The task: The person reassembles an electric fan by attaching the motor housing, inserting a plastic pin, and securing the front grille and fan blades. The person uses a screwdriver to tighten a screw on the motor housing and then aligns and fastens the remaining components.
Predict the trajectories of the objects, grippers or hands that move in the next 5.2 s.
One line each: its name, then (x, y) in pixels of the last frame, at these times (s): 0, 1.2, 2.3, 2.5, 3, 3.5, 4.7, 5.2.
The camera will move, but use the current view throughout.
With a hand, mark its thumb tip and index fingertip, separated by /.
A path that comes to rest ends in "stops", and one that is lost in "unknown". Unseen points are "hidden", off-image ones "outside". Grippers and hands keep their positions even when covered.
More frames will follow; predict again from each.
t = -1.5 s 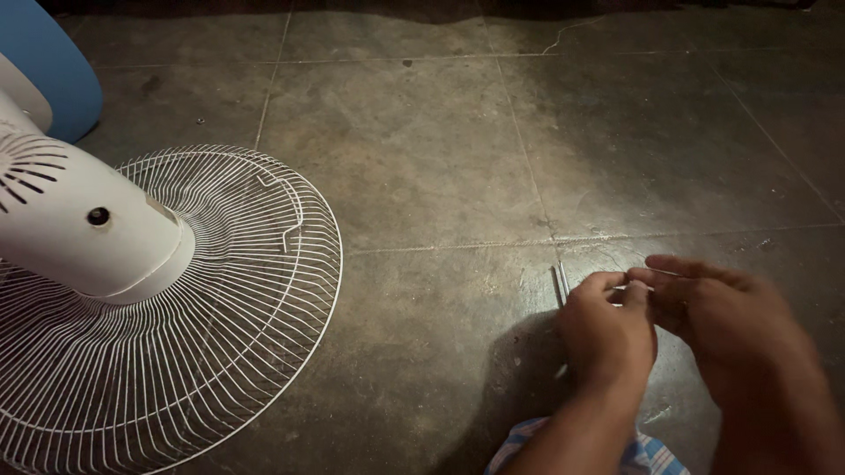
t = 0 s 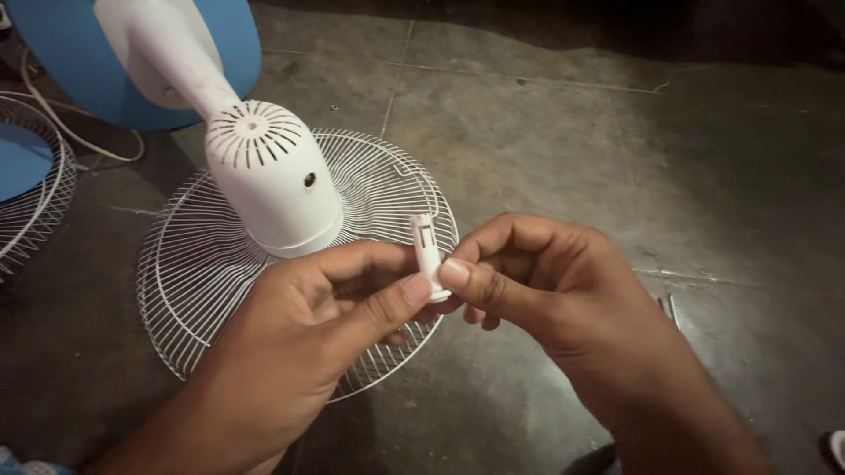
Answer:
white plastic pin: (428, 259) (356, 210) (335, 197) (323, 195) (316, 191) (319, 194) (323, 186) (327, 189)
left hand: (422, 289)/(449, 283) (274, 202)/(245, 185) (294, 210)/(223, 152) (296, 214)/(218, 153) (295, 212)/(221, 157) (188, 134)/(184, 123) (220, 129)/(197, 102) (225, 132)/(199, 105)
right hand: (459, 272)/(451, 286) (363, 234)/(369, 198) (321, 207)/(327, 180) (312, 208)/(317, 176) (314, 211)/(325, 179) (324, 216)/(338, 197) (304, 207)/(325, 176) (317, 193)/(332, 190)

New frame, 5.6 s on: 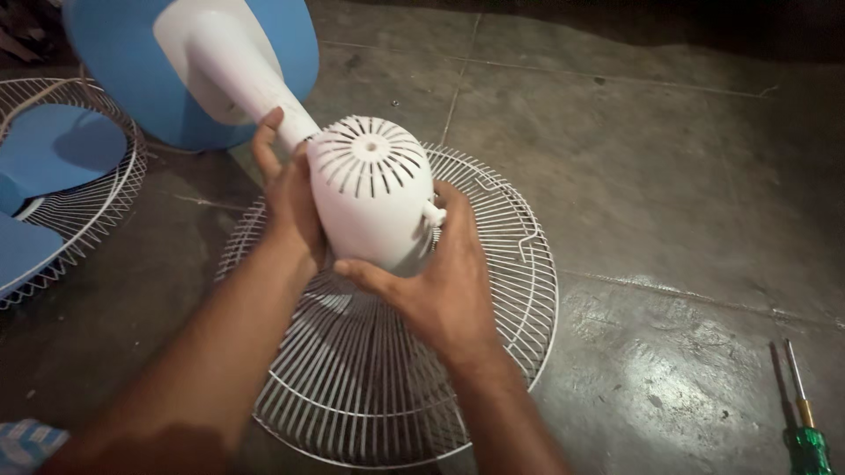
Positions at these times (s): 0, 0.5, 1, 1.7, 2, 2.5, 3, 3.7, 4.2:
white plastic pin: (434, 214) (499, 233) (571, 222) (584, 224) (597, 182) outside outside outside outside
blue and white table fan body with rear grille: (372, 201) (420, 229) (478, 243) (476, 237) (483, 223) outside (206, 58) (166, 34) (314, 48)
left hand: (308, 146)/(277, 121) (361, 188)/(310, 155) (428, 212)/(360, 183) (291, 203)/(323, 145) (288, 178)/(311, 125) (404, 202)/(377, 118) (353, 239)/(290, 193) (355, 237)/(299, 191) (356, 238)/(314, 191)
right hand: (342, 273)/(436, 182) (416, 304)/(466, 204) (513, 302)/(542, 230) (463, 316)/(540, 229) (473, 291)/(555, 199) (688, 103)/outside (287, 138)/outside (119, 55)/outside unknown

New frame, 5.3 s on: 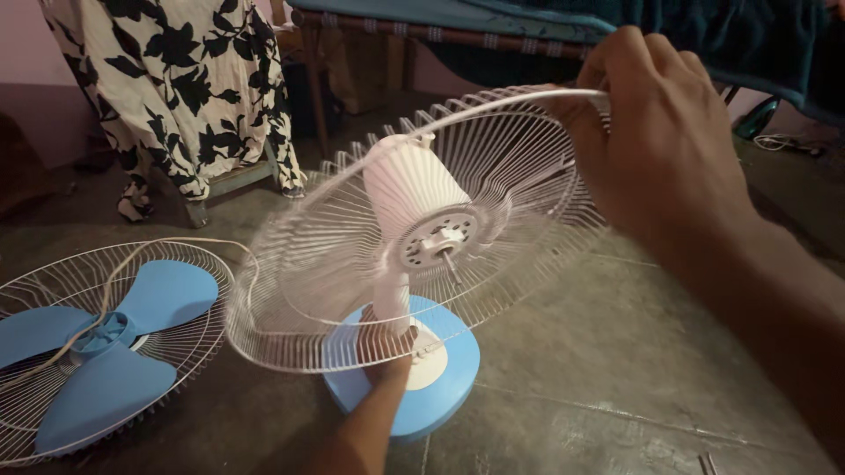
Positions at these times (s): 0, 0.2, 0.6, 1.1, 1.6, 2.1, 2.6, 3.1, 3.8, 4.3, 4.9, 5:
white plastic pin: (424, 139) (446, 140) (432, 141) stops
blue and white table fan body with rear grille: (422, 231) (429, 224) (408, 228) stops
left hand: (420, 329)/(383, 303) (419, 332)/(395, 292) (412, 341)/(399, 296) (355, 376)/(337, 340) (378, 361)/(341, 337) (369, 330)/(350, 314) (360, 322)/(363, 311) (348, 319)/(327, 304) (327, 320)/(284, 294) (315, 304)/(277, 265) (320, 310)/(258, 284) (320, 310)/(277, 282)
right hand: (547, 104)/(597, 85) (529, 117)/(581, 108) (528, 122)/(551, 115) (550, 191)/(595, 121) (557, 257)/(608, 184) (528, 310)/(631, 199) (526, 348)/(601, 242) (548, 350)/(631, 251) (550, 349)/(634, 252) (545, 347)/(629, 253) (489, 165)/(562, 69) (481, 131)/(547, 63)

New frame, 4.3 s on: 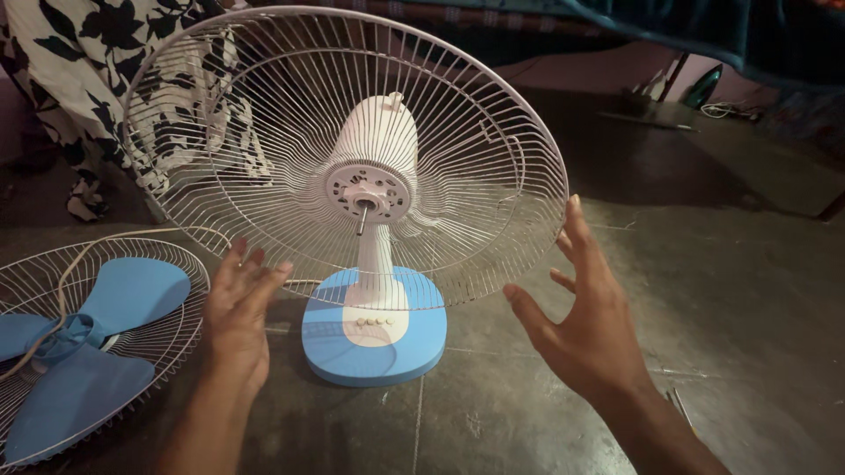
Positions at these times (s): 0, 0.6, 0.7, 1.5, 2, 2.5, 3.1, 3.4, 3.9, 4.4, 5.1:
white plastic pin: (395, 102) (395, 102) (395, 102) (408, 92) (457, 118) (578, 155) (647, 170) (612, 273) (578, 278) (558, 289) (553, 271)
blue and white table fan body with rear grille: (370, 193) (370, 193) (370, 193) (392, 197) (422, 223) (498, 262) (552, 250) (528, 300) (511, 302) (496, 313) (491, 297)
left hand: (283, 274)/(241, 241) (291, 282)/(223, 263) (291, 282)/(244, 260) (203, 286)/(268, 290) (248, 307)/(293, 298) (381, 340)/(397, 340) (446, 290)/(451, 232) (419, 287)/(436, 262) (413, 295)/(430, 273) (402, 304)/(415, 268) (381, 343)/(390, 247)
right hand: (508, 289)/(579, 192) (441, 113)/(505, 10) (431, 80)/(492, 8) (420, 174)/(455, 106) (477, 259)/(489, 186) (540, 300)/(540, 236) (615, 299)/(575, 235) (573, 353)/(544, 314) (549, 339)/(530, 306) (537, 351)/(542, 300) (527, 403)/(551, 319)

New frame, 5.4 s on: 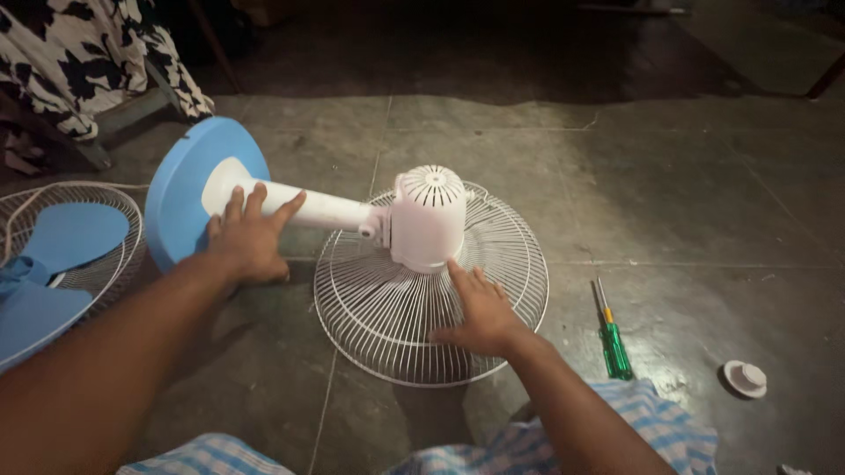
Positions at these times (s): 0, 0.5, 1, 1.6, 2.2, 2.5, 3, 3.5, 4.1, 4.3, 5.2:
blue and white table fan body with rear grille: (409, 227) (409, 227) (414, 234) (423, 198) (424, 167) (404, 154) (413, 163) (397, 206) (392, 213) stops
left hand: (283, 279)/(301, 195) (287, 265)/(291, 188) (279, 219)/(278, 185) (275, 212)/(281, 158) (268, 216)/(290, 163) (260, 213)/(281, 168) (273, 207)/(295, 162) (283, 212)/(287, 182) (302, 203)/(304, 175) (303, 201)/(303, 171) (250, 273)/(229, 204)
right hand: (433, 344)/(455, 261) (427, 307)/(466, 230) (414, 267)/(443, 213) (423, 209)/(445, 199) (445, 125)/(476, 130) (502, 61)/(515, 23) (571, 62)/(579, 82) (538, 123)/(545, 141) (519, 211)/(508, 226) (521, 211)/(513, 224) (513, 220)/(517, 225)

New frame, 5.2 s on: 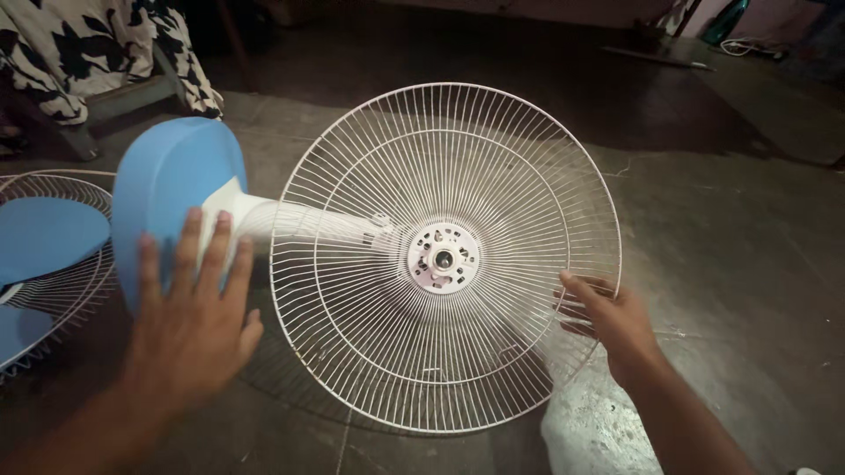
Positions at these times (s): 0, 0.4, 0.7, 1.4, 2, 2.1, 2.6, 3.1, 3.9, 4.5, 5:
blue and white table fan body with rear grille: (420, 248) (421, 249) (408, 249) (397, 244) (387, 245) stops
blue three-blade fan propeller: (26, 264) (26, 264) (26, 264) (26, 264) (26, 264) (26, 264) (26, 264) (26, 264) outside hidden (55, 330)
left hand: (256, 315)/(242, 231) (198, 305)/(94, 283) (205, 298)/(161, 298) (206, 300)/(135, 286) (127, 299)/(75, 277) (94, 296)/(33, 286) (20, 322)/outside (66, 324)/outside outside outside outside/(154, 312)
right hand: (567, 278)/(565, 281) (572, 318)/(569, 309) (566, 328)/(565, 316) (543, 321)/(557, 310) (523, 344)/(573, 292) (507, 345)/(554, 294) (362, 460)/(366, 412) outside outside/(10, 436) outside/(243, 424) (388, 464)/(402, 418)

